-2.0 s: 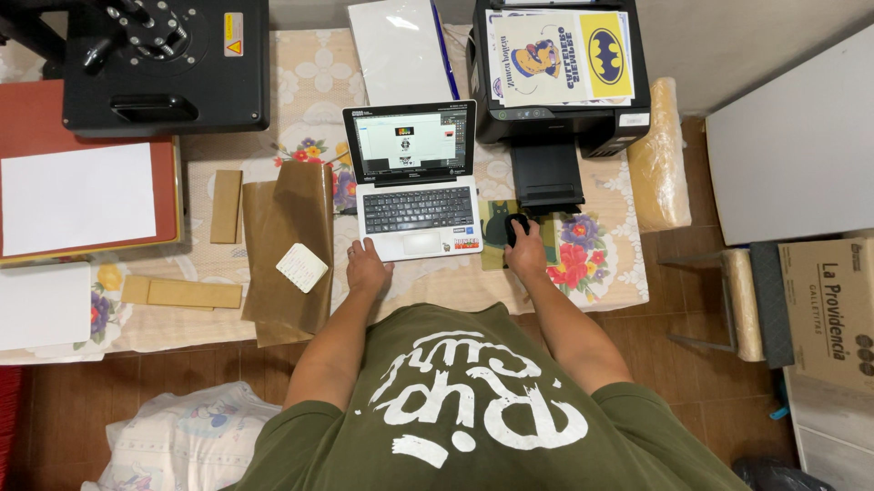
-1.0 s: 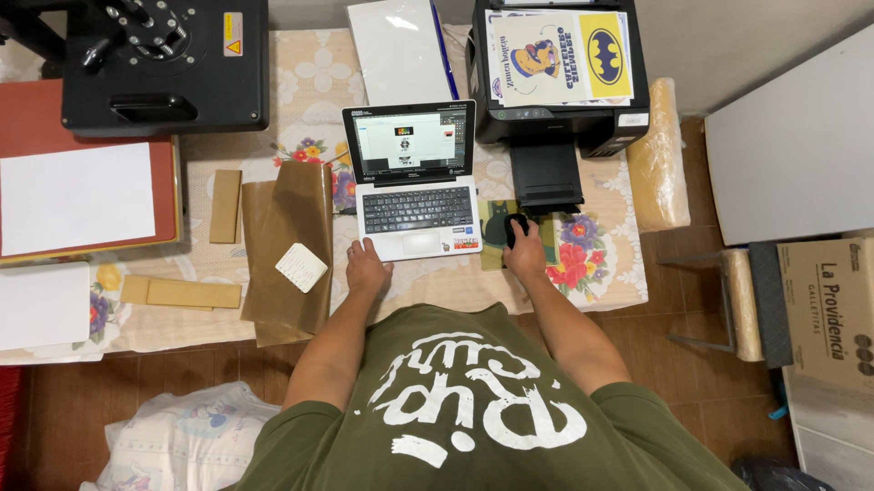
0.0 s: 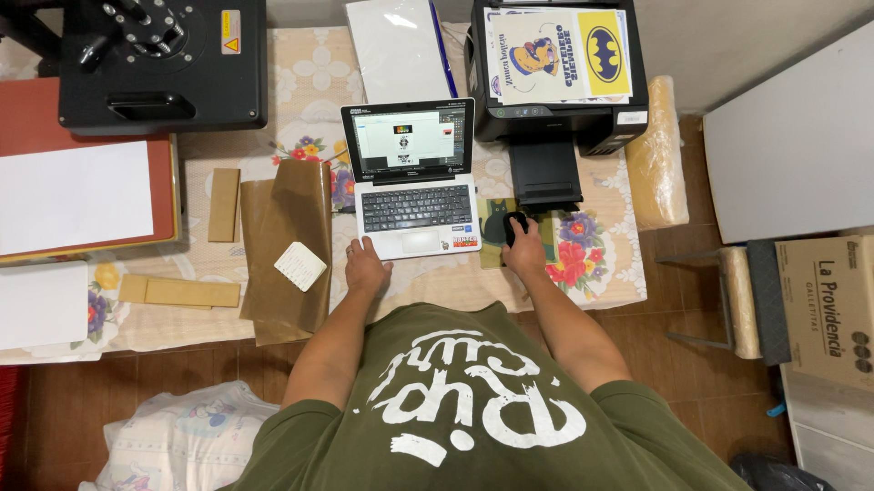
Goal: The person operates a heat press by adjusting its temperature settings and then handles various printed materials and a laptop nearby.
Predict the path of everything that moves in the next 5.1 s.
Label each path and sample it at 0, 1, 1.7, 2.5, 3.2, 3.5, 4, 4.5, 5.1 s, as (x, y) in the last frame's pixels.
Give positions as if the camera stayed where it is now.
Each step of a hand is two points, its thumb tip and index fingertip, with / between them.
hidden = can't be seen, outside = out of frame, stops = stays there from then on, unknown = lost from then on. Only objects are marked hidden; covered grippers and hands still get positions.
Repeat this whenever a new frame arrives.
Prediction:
right hand: (505, 246)/(512, 218) (505, 245)/(511, 218) (505, 246)/(512, 219) (506, 249)/(520, 209) (509, 276)/(520, 263) (507, 271)/(520, 264) (506, 245)/(514, 218) stops

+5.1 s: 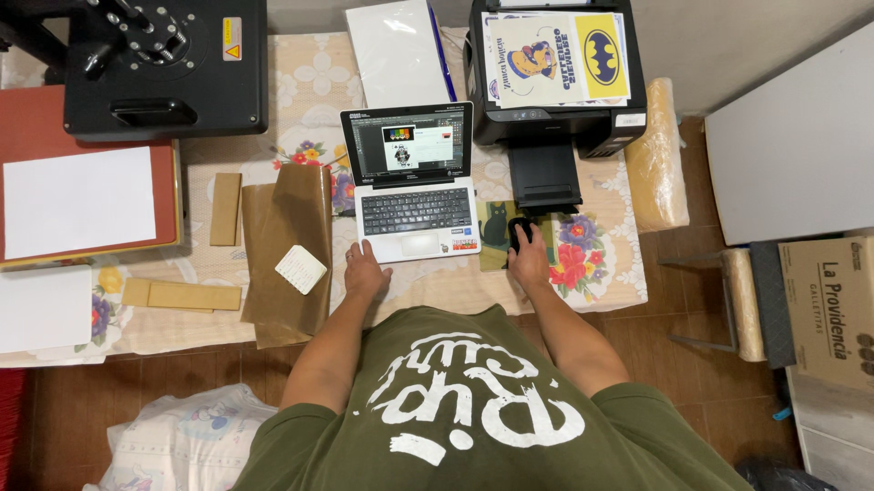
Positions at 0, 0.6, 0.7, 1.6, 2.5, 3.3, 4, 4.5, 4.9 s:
left hand: (391, 271)/(363, 242) (390, 272)/(363, 243) (390, 271)/(363, 243) (391, 272)/(363, 243) (390, 272)/(363, 243) (390, 272)/(362, 243) (390, 271)/(362, 242) (385, 277)/(359, 253) (387, 290)/(359, 267)
right hand: (511, 249)/(517, 224) (510, 249)/(517, 223) (510, 249)/(517, 223) (510, 249)/(517, 224) (510, 249)/(518, 223) (505, 252)/(527, 221) (479, 284)/(491, 286) (486, 276)/(495, 277) (505, 243)/(515, 219)

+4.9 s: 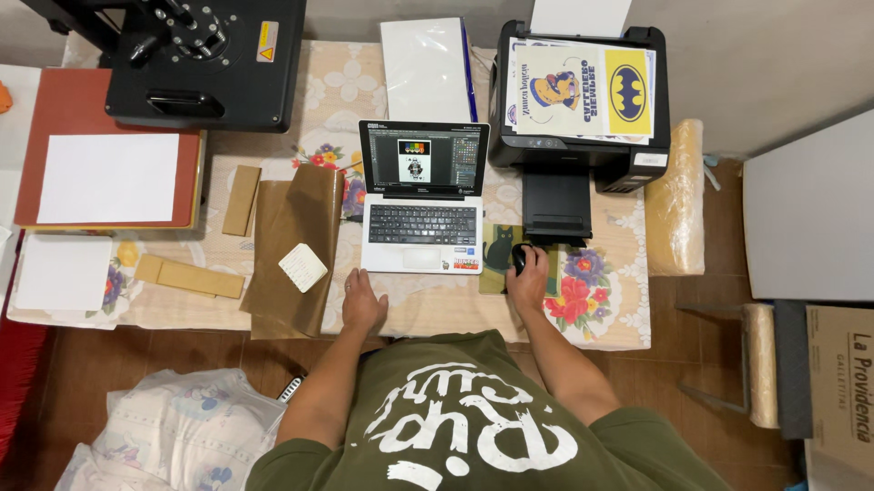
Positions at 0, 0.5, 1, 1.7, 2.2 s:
black computer mouse: (523, 259) (537, 264) (537, 214) (521, 258) (524, 259)
right hand: (511, 267)/(524, 245) (542, 269)/(541, 249) (546, 222)/(546, 199) (505, 274)/(508, 261) (458, 331)/(460, 326)

